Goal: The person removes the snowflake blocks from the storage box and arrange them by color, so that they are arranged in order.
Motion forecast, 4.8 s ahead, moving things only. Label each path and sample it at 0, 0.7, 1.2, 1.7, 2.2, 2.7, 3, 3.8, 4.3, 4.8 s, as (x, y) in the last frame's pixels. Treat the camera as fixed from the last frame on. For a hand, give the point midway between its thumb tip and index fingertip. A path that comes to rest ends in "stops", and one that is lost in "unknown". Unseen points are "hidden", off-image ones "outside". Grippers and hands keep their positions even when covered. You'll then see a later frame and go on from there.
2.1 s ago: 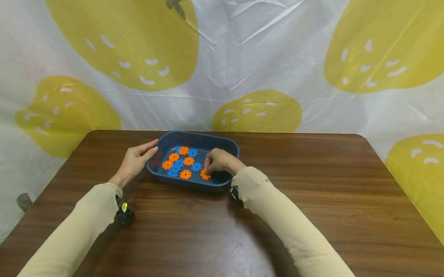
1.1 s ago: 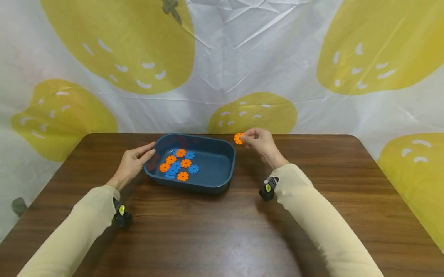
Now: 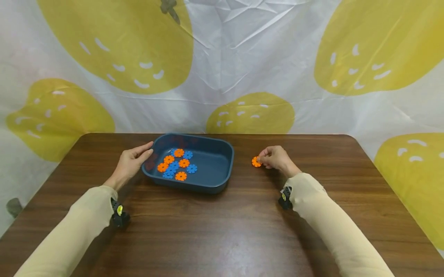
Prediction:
right hand: (260, 158) (266, 158) (266, 158) (266, 158) (265, 154) (233, 144) (208, 151) (187, 171) stops

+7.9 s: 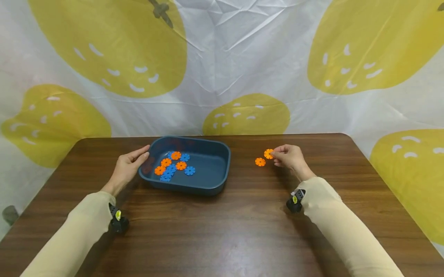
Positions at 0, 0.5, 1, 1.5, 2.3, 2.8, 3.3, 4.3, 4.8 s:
orange snowflake block: (269, 154) (275, 160) stops
right hand: (271, 152) (277, 158) (279, 160) (280, 161) (280, 161) (280, 161) (277, 158) (211, 150) (191, 153)

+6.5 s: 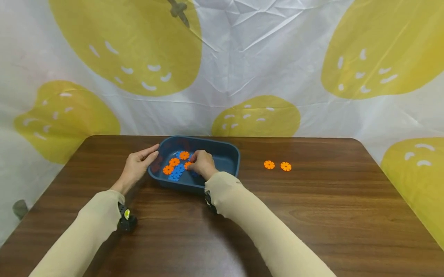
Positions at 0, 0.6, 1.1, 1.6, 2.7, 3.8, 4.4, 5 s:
orange snowflake block: (189, 165) (188, 168) (188, 168) (188, 167) (243, 149) (301, 166) stops
right hand: (194, 164) (195, 166) (195, 167) (196, 166) (249, 148) (303, 164) stops

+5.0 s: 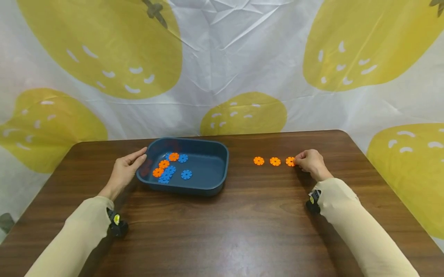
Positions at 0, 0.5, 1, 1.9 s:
right hand: (293, 161) (293, 161) (293, 161) (285, 153)

